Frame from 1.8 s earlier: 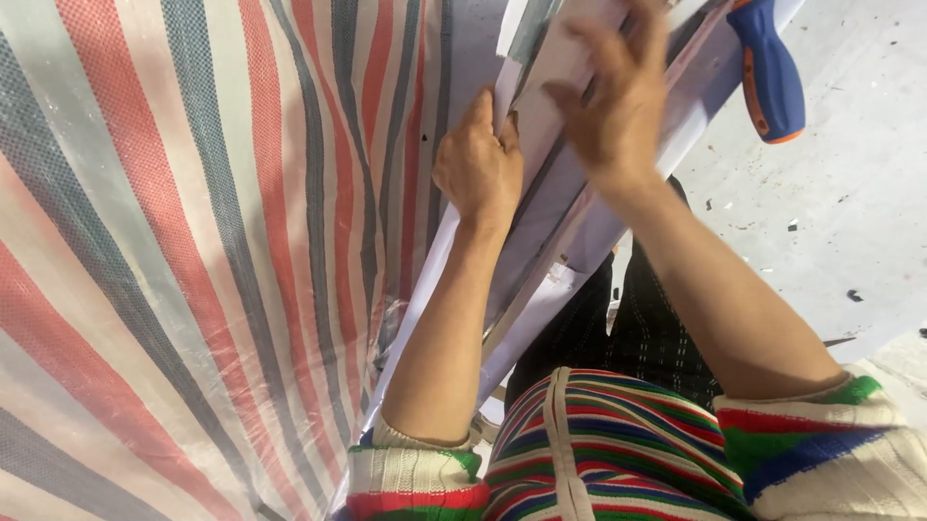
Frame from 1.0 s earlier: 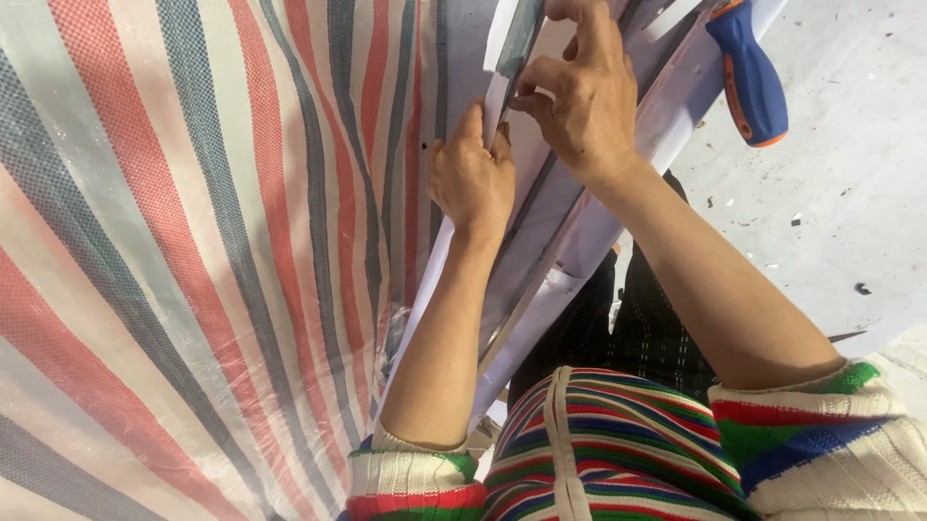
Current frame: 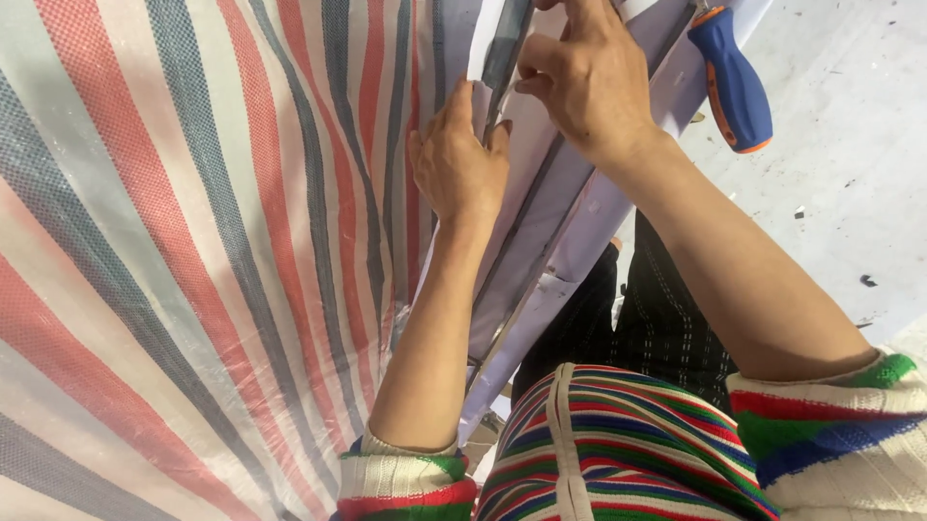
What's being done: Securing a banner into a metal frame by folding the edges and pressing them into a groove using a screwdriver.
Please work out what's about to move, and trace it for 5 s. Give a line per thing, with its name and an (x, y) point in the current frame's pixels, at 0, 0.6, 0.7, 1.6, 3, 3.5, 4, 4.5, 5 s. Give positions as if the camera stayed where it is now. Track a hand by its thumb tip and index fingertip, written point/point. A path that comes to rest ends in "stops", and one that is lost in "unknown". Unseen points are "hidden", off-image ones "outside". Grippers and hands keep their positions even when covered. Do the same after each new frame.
small white strip of tape: (507, 91) (506, 193) (514, 212) (452, 176) (421, 101) (426, 98) (417, 101) (432, 130) (519, 166)
white-backed vinyl banner: (479, 109) (474, 130) stops
left hand: (503, 127)/(464, 80) (488, 155)/(465, 98) (492, 193)/(491, 151) (435, 186)/(438, 194) (428, 119)/(427, 121) (431, 118)/(429, 120) (422, 121)/(423, 123) (439, 147)/(435, 148) (507, 182)/(501, 188)
right hand: (524, 78)/(536, 78) (525, 189)/(538, 195) (526, 207)/(539, 208) (524, 129)/(529, 104) (506, 88)/(507, 76) (498, 92)/(500, 86) (518, 96)/(520, 97) (566, 159)/(547, 144) (538, 161)/(541, 139)

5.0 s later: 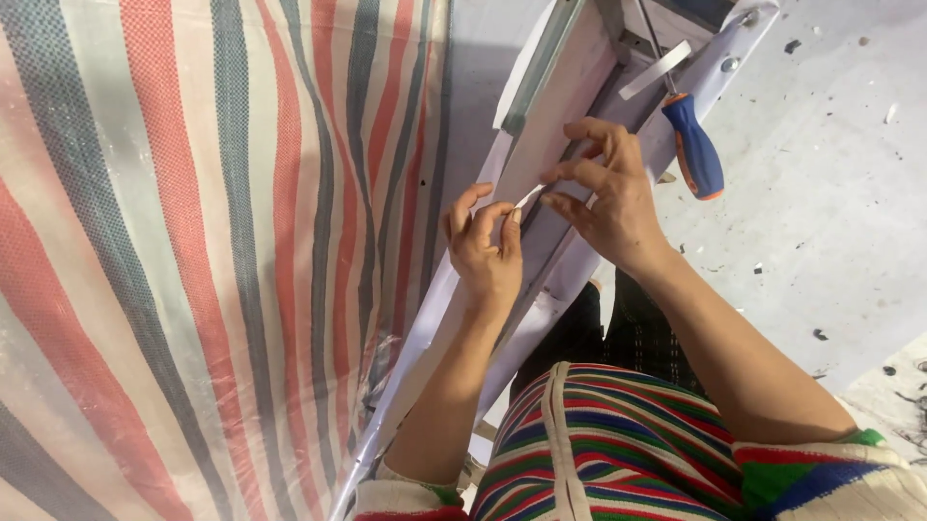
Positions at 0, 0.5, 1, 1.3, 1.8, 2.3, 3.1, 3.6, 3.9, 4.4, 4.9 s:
small white strip of tape: (529, 195) (531, 192) (534, 153) (519, 142) (514, 140) (516, 134) (517, 133) (518, 132) (518, 132) (515, 144) (511, 143)
left hand: (516, 209)/(511, 213) (521, 200)/(519, 200) (490, 183)/(476, 159) (515, 171)/(481, 127) (516, 161)/(487, 130) (517, 150)/(500, 142) (513, 151)/(494, 147) (511, 152)/(494, 147) (510, 153)/(497, 149) (509, 167)/(487, 136) (510, 164)/(492, 140)
right hand: (544, 192)/(549, 175) (542, 177)/(551, 172) (545, 136)/(551, 143) (533, 128)/(538, 132) (528, 126)/(532, 126) (529, 122)/(530, 122) (526, 125)/(528, 126) (527, 127)/(528, 127) (529, 124)/(532, 128) (529, 136)/(532, 143) (523, 132)/(527, 132)

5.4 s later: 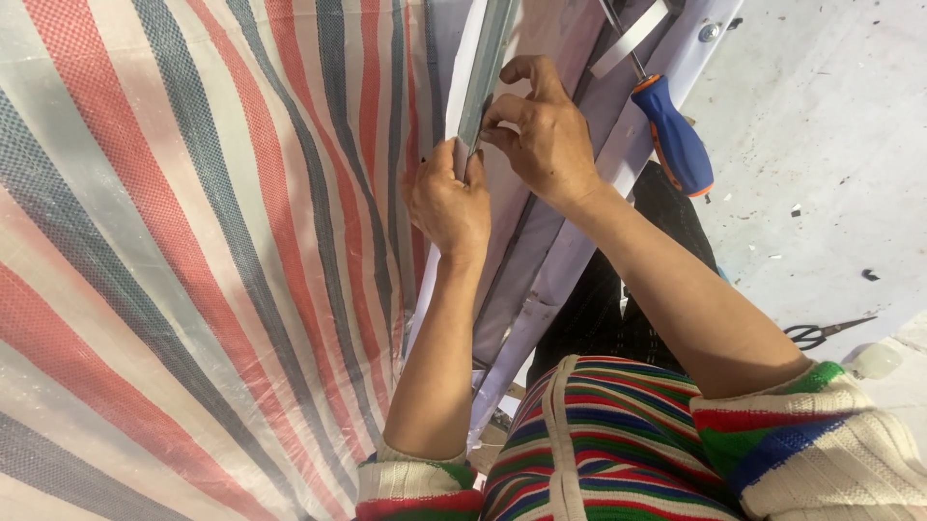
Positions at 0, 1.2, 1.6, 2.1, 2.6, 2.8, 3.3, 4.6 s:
white-backed vinyl banner: (461, 162) (459, 152) (461, 146) (457, 154) (466, 156) (465, 160) (463, 160) (454, 182)
left hand: (473, 158)/(459, 149) (480, 142)/(460, 156) (481, 132)/(456, 143) (469, 168)/(453, 158) (474, 161)/(457, 153) (471, 167)/(455, 146) (481, 164)/(455, 149) (465, 207)/(447, 174)
right hand: (486, 132)/(491, 131) (514, 116)/(518, 122) (497, 173)/(497, 176) (492, 193)/(492, 194) (500, 186)/(496, 186) (498, 185)/(495, 185) (498, 182)/(494, 183) (487, 173)/(488, 175)

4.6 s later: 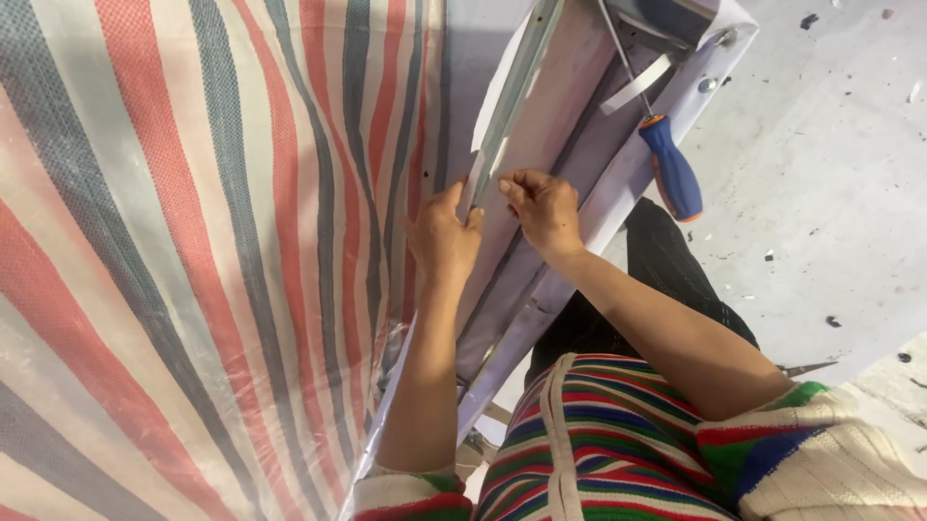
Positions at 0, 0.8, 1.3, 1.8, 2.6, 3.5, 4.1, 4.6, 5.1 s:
white-backed vinyl banner: (472, 188) (479, 180) (478, 181) (478, 180) (481, 182) (492, 181) (491, 181) (498, 165) (496, 159)
left hand: (479, 212)/(465, 180) (485, 215)/(465, 182) (482, 215)/(466, 183) (482, 216)/(466, 183) (485, 225)/(472, 202) (469, 205)/(461, 178) (478, 202)/(476, 185) (500, 165)/(489, 158) (499, 166)/(486, 174)
right hand: (502, 184)/(502, 186) (495, 170)/(498, 174) (497, 174)/(497, 174) (507, 172)/(506, 171) (504, 207)/(510, 216) (501, 173)/(507, 183) (484, 173)/(497, 186) (491, 173)/(499, 187) (492, 177)/(491, 188)

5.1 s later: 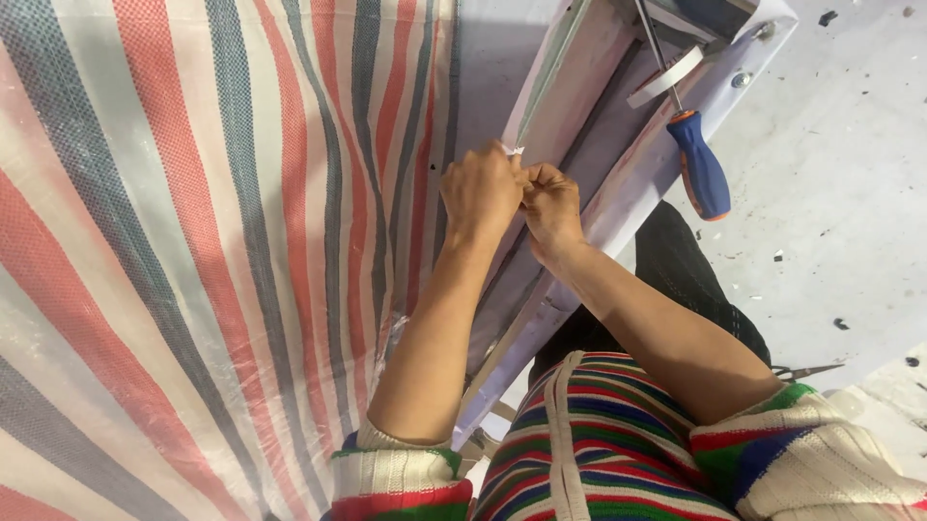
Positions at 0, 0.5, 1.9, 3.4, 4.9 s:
white-backed vinyl banner: (511, 152) (510, 152) (508, 158) (530, 136) (526, 121)
left hand: (514, 160)/(501, 168) (513, 162)/(498, 164) (521, 159)/(500, 159) (529, 159)/(509, 120) (524, 139)/(511, 132)
right hand: (506, 170)/(505, 182) (493, 188)/(492, 195) (532, 161)/(541, 154) (544, 117)/(561, 142) (538, 132)/(539, 137)

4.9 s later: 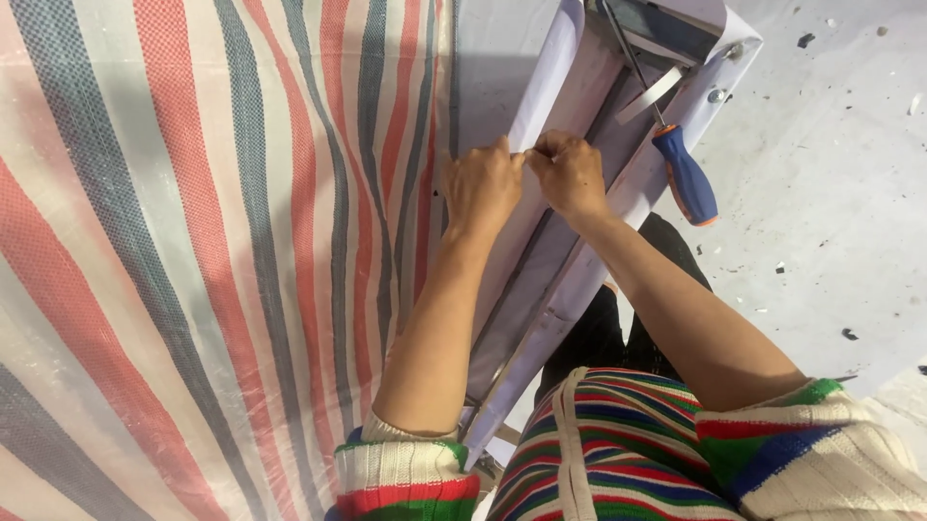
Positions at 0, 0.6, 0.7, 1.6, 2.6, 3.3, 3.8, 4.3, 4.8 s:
white-backed vinyl banner: (519, 142) (516, 145) (518, 146) (518, 148) (493, 249) (482, 281) (497, 263) (467, 302) (472, 295)
left hand: (517, 158)/(505, 153) (518, 165)/(504, 151) (518, 164)/(503, 147) (523, 169)/(503, 149) (487, 328)/(483, 324) (490, 294)/(499, 290) (500, 287)/(513, 289) (444, 342)/(440, 332) (463, 316)/(457, 303)
right hand: (531, 153)/(532, 157) (536, 238)/(536, 235) (542, 258)/(541, 258) (543, 276)/(550, 281) (532, 230)/(503, 205) (482, 276)/(460, 253) (509, 270)/(463, 234) (489, 319)/(455, 279) (470, 286)/(462, 260)

